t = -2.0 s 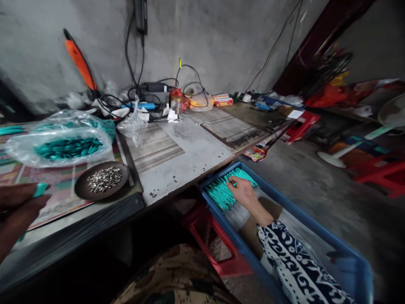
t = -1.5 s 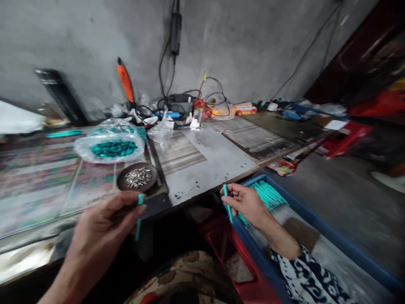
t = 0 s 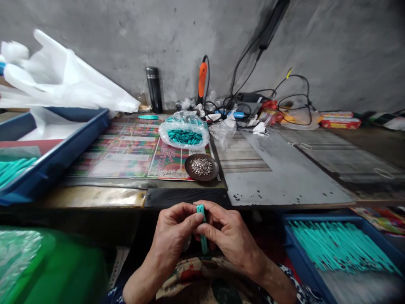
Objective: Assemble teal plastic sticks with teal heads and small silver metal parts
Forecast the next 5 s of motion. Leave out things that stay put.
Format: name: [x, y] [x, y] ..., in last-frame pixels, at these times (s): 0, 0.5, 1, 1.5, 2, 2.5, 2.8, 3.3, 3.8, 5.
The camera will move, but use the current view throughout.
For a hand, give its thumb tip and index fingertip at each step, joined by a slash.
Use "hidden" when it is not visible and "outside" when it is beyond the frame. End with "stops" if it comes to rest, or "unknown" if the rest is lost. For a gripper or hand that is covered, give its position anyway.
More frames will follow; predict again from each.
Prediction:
teal plastic stick: [201, 230] [201, 230] [200, 221] [193, 162] [189, 164] [185, 184] [185, 185] [182, 212] [191, 189] [170, 185]
teal plastic stick: [204, 230] [204, 230] [202, 221] [196, 162] [191, 164] [189, 185] [188, 186] [185, 213] [194, 190] [171, 186]
left hand: [206, 214]/[203, 218] [205, 215]/[203, 217] [204, 204]/[202, 207] [202, 146]/[196, 151] [196, 154]/[192, 156] [192, 180]/[189, 179] [193, 180]/[189, 180] [196, 199]/[192, 203] [198, 194]/[197, 194] [175, 186]/[178, 185]
right hand: [195, 225]/[190, 207] [195, 226]/[191, 205] [192, 214]/[189, 195] [183, 157]/[179, 147] [181, 161]/[179, 146] [182, 185]/[181, 167] [182, 185]/[181, 167] [192, 195]/[187, 195] [193, 187]/[196, 187] unknown

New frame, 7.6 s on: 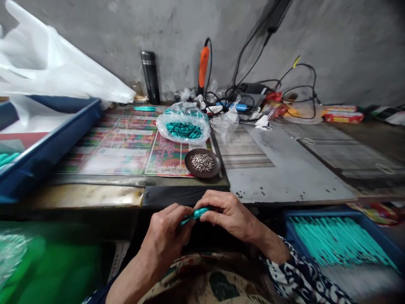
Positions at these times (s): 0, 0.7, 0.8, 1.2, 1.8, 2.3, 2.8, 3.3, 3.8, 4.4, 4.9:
teal plastic stick: [188, 220] [189, 232] [189, 231] [189, 228] [180, 209] [175, 205] [177, 211] [184, 217] [189, 215] [183, 209] [178, 204]
teal plastic stick: [189, 221] [190, 234] [190, 233] [190, 229] [181, 210] [176, 207] [178, 213] [185, 219] [190, 216] [184, 210] [179, 205]
teal plastic head: [202, 212] [203, 224] [203, 223] [202, 220] [194, 201] [188, 198] [190, 203] [195, 211] [193, 212] [191, 204] [189, 197]
left hand: [192, 219]/[197, 219] [195, 228]/[198, 227] [194, 228]/[198, 227] [195, 225]/[198, 224] [184, 204]/[187, 204] [178, 202]/[182, 201] [181, 207]/[184, 207] [187, 215]/[190, 213] [187, 212]/[190, 214] [190, 208]/[192, 210] [181, 200]/[182, 199]
right hand: [197, 215]/[195, 213] [200, 225]/[197, 226] [200, 224]/[196, 225] [199, 223]/[196, 222] [212, 177]/[209, 173] [209, 177]/[206, 175] [208, 179]/[208, 182] [196, 203]/[196, 208] [196, 204]/[195, 211] [199, 210]/[193, 208] [209, 176]/[204, 170]

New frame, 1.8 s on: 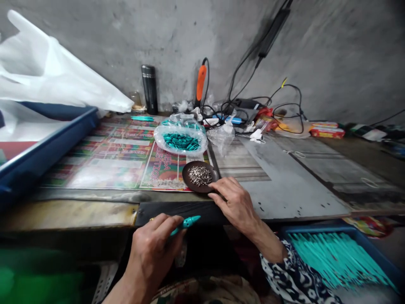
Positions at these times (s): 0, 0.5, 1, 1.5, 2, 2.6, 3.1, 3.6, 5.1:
teal plastic stick: [177, 229] [171, 225] [173, 232] [180, 238] [186, 236] [180, 229] [175, 223] [175, 224] [181, 232]
teal plastic stick: [178, 231] [172, 227] [174, 234] [182, 240] [187, 237] [181, 231] [176, 225] [176, 226] [182, 233]
teal plastic head: [192, 220] [186, 216] [188, 222] [193, 232] [191, 233] [189, 223] [187, 215] [187, 217] [188, 226]
left hand: [181, 224]/[185, 223] [175, 221]/[179, 220] [178, 227]/[181, 226] [184, 236]/[188, 233] [185, 233]/[188, 234] [188, 229]/[190, 230] [178, 219]/[179, 217] [177, 221]/[178, 219] [180, 231]/[183, 227]
right hand: [210, 192]/[207, 187] [207, 191]/[204, 189] [206, 193]/[206, 197] [194, 222]/[194, 229] [195, 224]/[194, 232] [198, 231]/[191, 230] [206, 190]/[202, 184] [205, 191]/[203, 187] [197, 224]/[188, 229]

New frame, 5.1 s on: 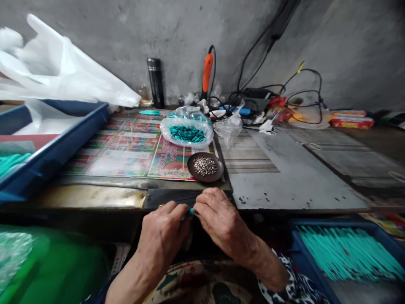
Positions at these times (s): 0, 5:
right hand: [200, 209]/[192, 213] [337, 254]/[331, 255]

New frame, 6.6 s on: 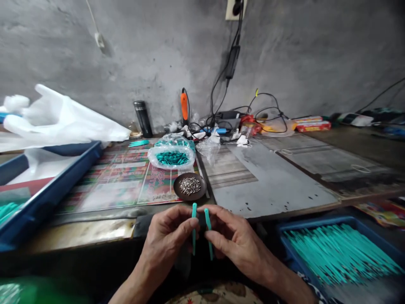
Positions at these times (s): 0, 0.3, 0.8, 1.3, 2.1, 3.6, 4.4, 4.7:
teal plastic stick: [194, 228] [190, 235] [186, 239] [184, 239] [178, 205] [169, 208] [165, 177] [166, 202]
teal plastic stick: [209, 233] [195, 236] [189, 238] [187, 238] [180, 205] [171, 208] [167, 177] [169, 203]
left hand: [205, 221]/[200, 224] [196, 225]/[195, 231] [190, 229]/[189, 234] [187, 228]/[186, 236] [182, 195]/[180, 199] [173, 205]/[172, 206] [171, 169]/[169, 173] [172, 194]/[172, 196]
right hand: [206, 232]/[196, 213] [191, 235]/[183, 215] [184, 235]/[181, 217] [182, 234]/[178, 217] [173, 203]/[170, 187] [167, 209]/[163, 194] [160, 176]/[159, 163] [166, 190]/[162, 181]

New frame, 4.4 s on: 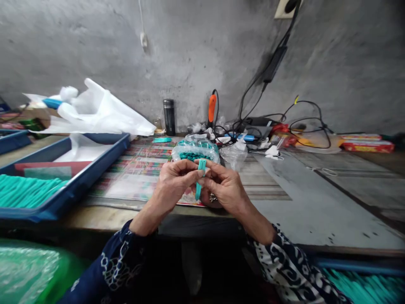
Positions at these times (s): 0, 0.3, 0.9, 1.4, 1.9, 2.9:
teal plastic stick: [199, 180] [198, 207] [203, 206] [186, 210] [180, 206] [187, 225]
teal plastic stick: [202, 181] [201, 208] [205, 208] [188, 212] [182, 207] [188, 227]
left hand: [208, 173]/[203, 176] [206, 200]/[203, 202] [207, 213]/[207, 212] [190, 210]/[192, 212] [184, 207]/[186, 209] [191, 227]/[193, 231]
right hand: [196, 179]/[192, 164] [200, 194]/[194, 184] [202, 205]/[202, 205] [207, 165]/[204, 168] [205, 164]/[203, 167] [205, 214]/[204, 209]

